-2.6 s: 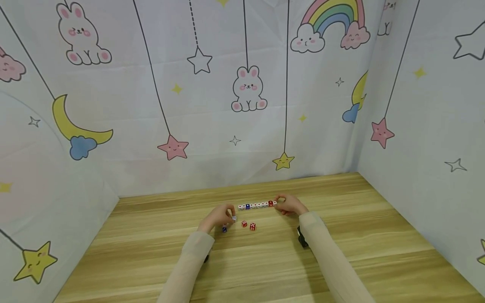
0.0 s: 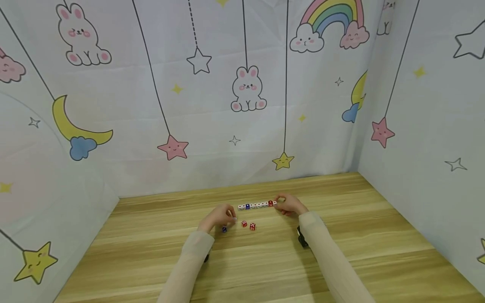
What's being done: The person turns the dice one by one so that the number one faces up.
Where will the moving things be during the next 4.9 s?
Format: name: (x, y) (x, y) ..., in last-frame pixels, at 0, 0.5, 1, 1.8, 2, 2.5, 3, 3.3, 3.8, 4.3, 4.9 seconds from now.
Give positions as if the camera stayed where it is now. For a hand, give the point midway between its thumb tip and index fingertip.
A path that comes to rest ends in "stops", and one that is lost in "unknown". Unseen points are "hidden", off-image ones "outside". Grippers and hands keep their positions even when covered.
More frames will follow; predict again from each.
white die: (235, 219) (234, 220) (232, 216) (236, 207) stops
blue die: (224, 230) (224, 230) (224, 230) (224, 230) (224, 230) (224, 230) (224, 230) (224, 230) (224, 230) (225, 228) (228, 218)
left hand: (232, 218) (232, 219) (230, 216) (231, 208) (230, 211) (230, 214) (231, 210) (231, 208) (229, 215) (221, 227) (226, 216)

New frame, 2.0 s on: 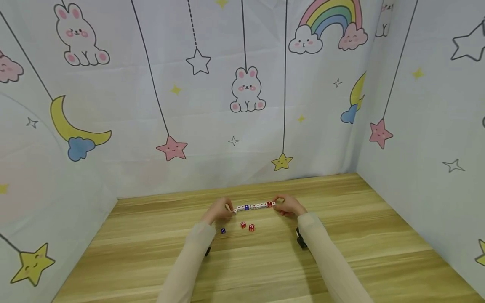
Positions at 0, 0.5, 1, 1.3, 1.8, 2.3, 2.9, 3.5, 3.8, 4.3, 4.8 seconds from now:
blue die: (223, 231) (223, 231) (223, 231) (223, 231) (223, 231) (224, 229) (227, 219) stops
left hand: (229, 211) (229, 215) (230, 211) (230, 209) (228, 216) (219, 228) (224, 217) (223, 218) (222, 218) (223, 215) (225, 216)

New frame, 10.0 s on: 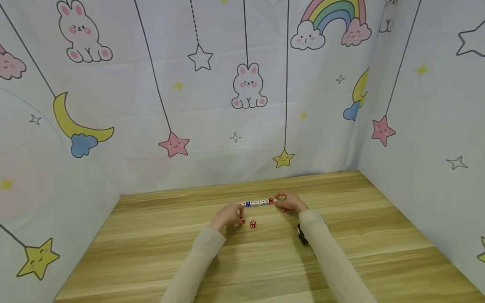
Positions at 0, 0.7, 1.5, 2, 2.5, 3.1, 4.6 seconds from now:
red die: (243, 221) (234, 218) stops
left hand: (238, 220) (230, 217) stops

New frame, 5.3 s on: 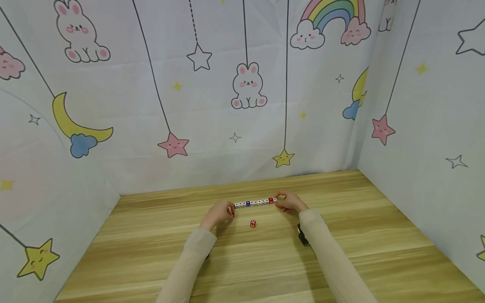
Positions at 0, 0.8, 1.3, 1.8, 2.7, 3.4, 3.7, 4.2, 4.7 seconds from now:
red die: (233, 216) (231, 216) (226, 213) (225, 209) (229, 207) (230, 207) (230, 207) hidden hidden
red die: (253, 224) (253, 224) (253, 224) (253, 224) (253, 224) (253, 224) (252, 224) (236, 218) (233, 217)
left hand: (230, 215) (228, 216) (223, 213) (221, 209) (225, 205) (250, 219) (248, 222) (234, 217) (230, 215)

